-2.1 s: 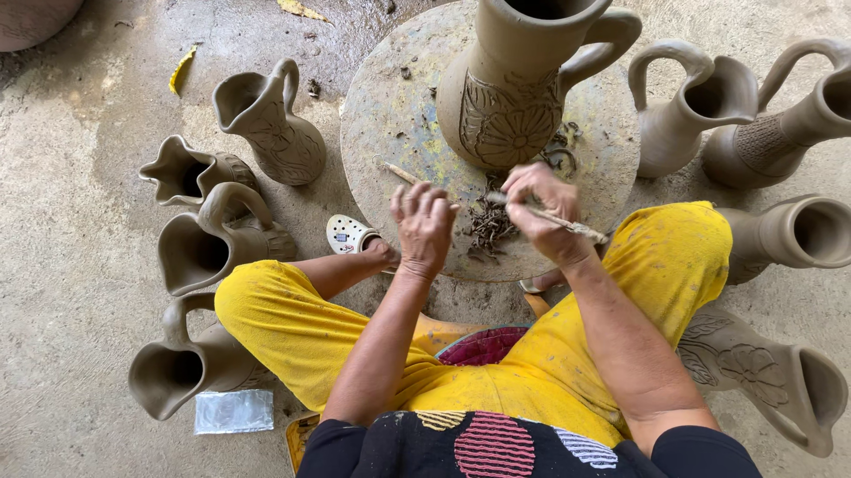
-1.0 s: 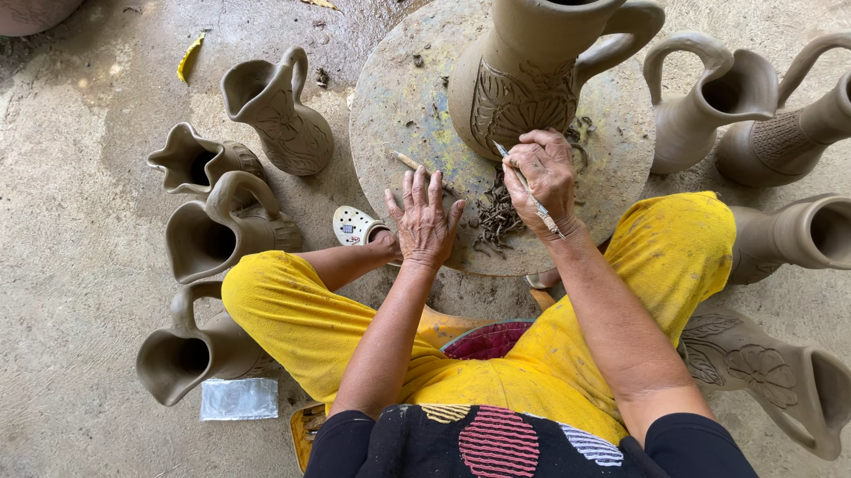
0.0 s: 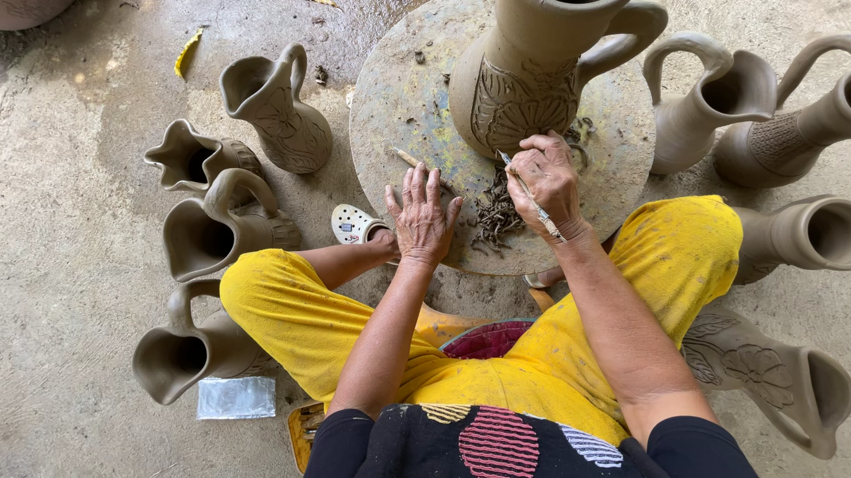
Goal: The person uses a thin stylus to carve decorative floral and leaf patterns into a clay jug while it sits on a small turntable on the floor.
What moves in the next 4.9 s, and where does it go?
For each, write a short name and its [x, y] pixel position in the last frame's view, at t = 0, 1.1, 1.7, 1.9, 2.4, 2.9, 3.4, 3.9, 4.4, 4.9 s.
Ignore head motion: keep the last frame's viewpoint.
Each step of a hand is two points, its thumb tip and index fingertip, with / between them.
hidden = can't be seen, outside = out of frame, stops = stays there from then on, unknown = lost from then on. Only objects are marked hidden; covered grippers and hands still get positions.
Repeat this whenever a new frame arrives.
thin carving stylus: [532, 198] [541, 202] [555, 211] [554, 211] [551, 206] [583, 199] [583, 187] stops
right hand: [509, 171]/[510, 165] [520, 177]/[517, 172] [536, 188]/[535, 183] [534, 188]/[530, 183] [534, 184]/[529, 181] [551, 172]/[551, 178] [556, 168]/[557, 165] [552, 163]/[555, 163] [561, 157]/[565, 165] [561, 165]/[568, 167]

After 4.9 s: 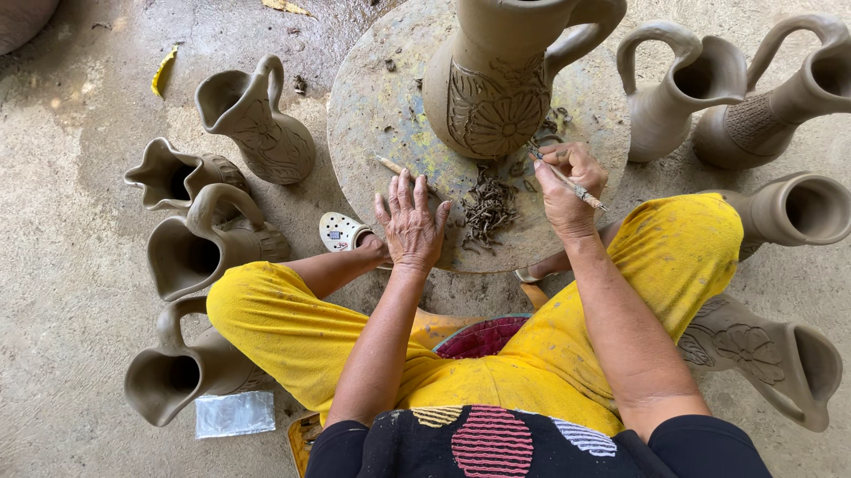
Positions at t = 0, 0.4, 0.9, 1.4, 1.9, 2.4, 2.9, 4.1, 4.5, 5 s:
thin carving stylus: [566, 179] [562, 179] [571, 181] [565, 175] [564, 178] [570, 173] [563, 181] [564, 167] [564, 171] [559, 161]
right hand: [539, 161]/[546, 162] [538, 159]/[542, 161] [546, 157]/[549, 159] [543, 155]/[548, 156] [539, 157]/[545, 157] [547, 147]/[553, 147] [536, 153]/[539, 156] [543, 141]/[548, 139] [548, 146]/[553, 146] [542, 139]/[547, 139]

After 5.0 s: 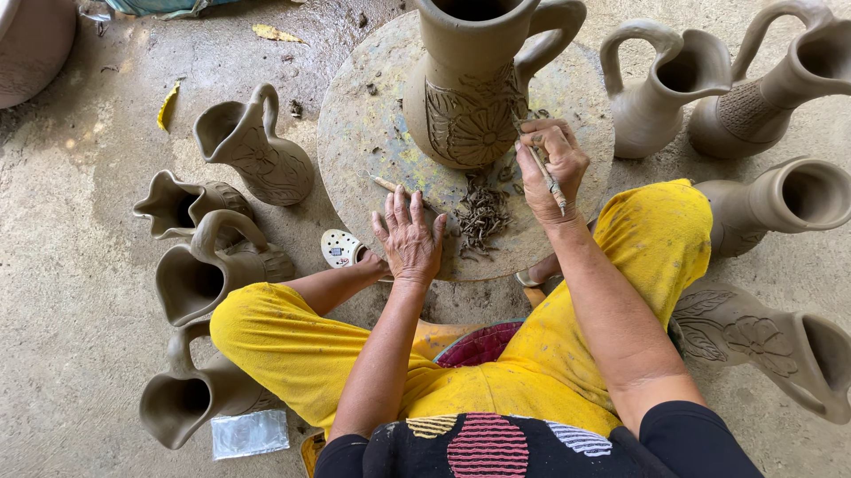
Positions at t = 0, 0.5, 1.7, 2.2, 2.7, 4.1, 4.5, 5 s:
thin carving stylus: [540, 165] [533, 172] [491, 219] [580, 165] [625, 150] hidden [527, 177] [527, 177]
round pottery turntable: [465, 141] [465, 141] [465, 141] [463, 146] [464, 145] [460, 147] [459, 157] [459, 157]
tall clay jug with carved flower: [469, 80] [469, 80] [469, 80] [469, 82] [472, 84] [481, 94] [483, 103] [483, 103]
clump of clay shavings: [480, 214] [480, 214] [480, 214] [480, 214] [480, 214] [480, 214] [480, 214] [422, 209]
short wooden modelling tool: [395, 189] [395, 189] [395, 189] [402, 174] [413, 157] [390, 127] stops
left hand: [442, 216]/[415, 191] [441, 217]/[414, 192] [427, 216]/[422, 201] [438, 208]/[406, 179] [440, 216]/[405, 186] [418, 205]/[387, 172] [429, 204]/[400, 171] [447, 211]/[419, 187]
right hand: [521, 145]/[525, 145] [514, 144]/[518, 144] [464, 230]/[467, 225] [557, 160]/[537, 185] [615, 136]/[579, 151] [532, 159]/[528, 150] [515, 199]/[508, 183] [479, 210]/[483, 189]

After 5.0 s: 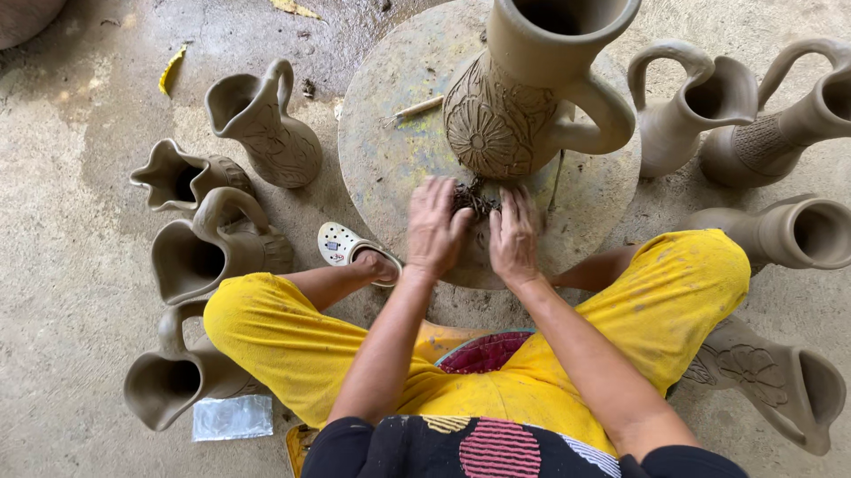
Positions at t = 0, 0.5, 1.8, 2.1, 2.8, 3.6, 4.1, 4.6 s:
clump of clay shavings: [473, 203] [470, 212] [287, 279] [243, 385] hidden hidden hidden hidden
left hand: [468, 206]/[441, 177] [417, 186]/[417, 178] [318, 218]/[356, 217] [260, 348]/[278, 354] [269, 339]/[262, 331] [514, 220]/[519, 190] [508, 226]/[527, 200] [452, 236]/[458, 223]
right hand: [498, 208]/[505, 187] [451, 224]/[471, 192] [510, 226]/[505, 222] [529, 232]/[522, 226] [546, 218]/[541, 207] [559, 236]/[553, 226] [569, 237]/[567, 231] [547, 246]/[543, 241]

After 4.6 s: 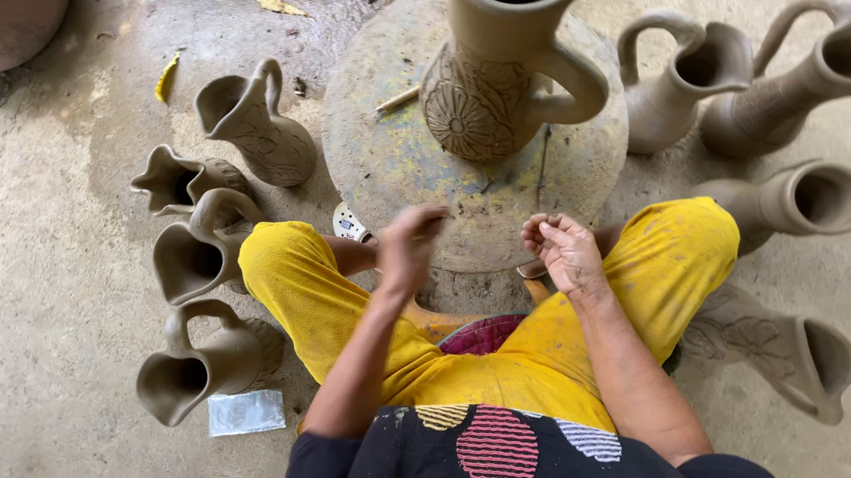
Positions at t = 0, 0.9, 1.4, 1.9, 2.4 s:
left hand: [438, 226]/[443, 212] [343, 336]/[340, 333] [392, 237]/[387, 221] [398, 216]/[391, 227] [392, 225]/[377, 172]
right hand: [541, 227]/[536, 223] [409, 295]/[413, 290] [396, 286]/[395, 281] [385, 258]/[391, 270] [391, 235]/[344, 228]

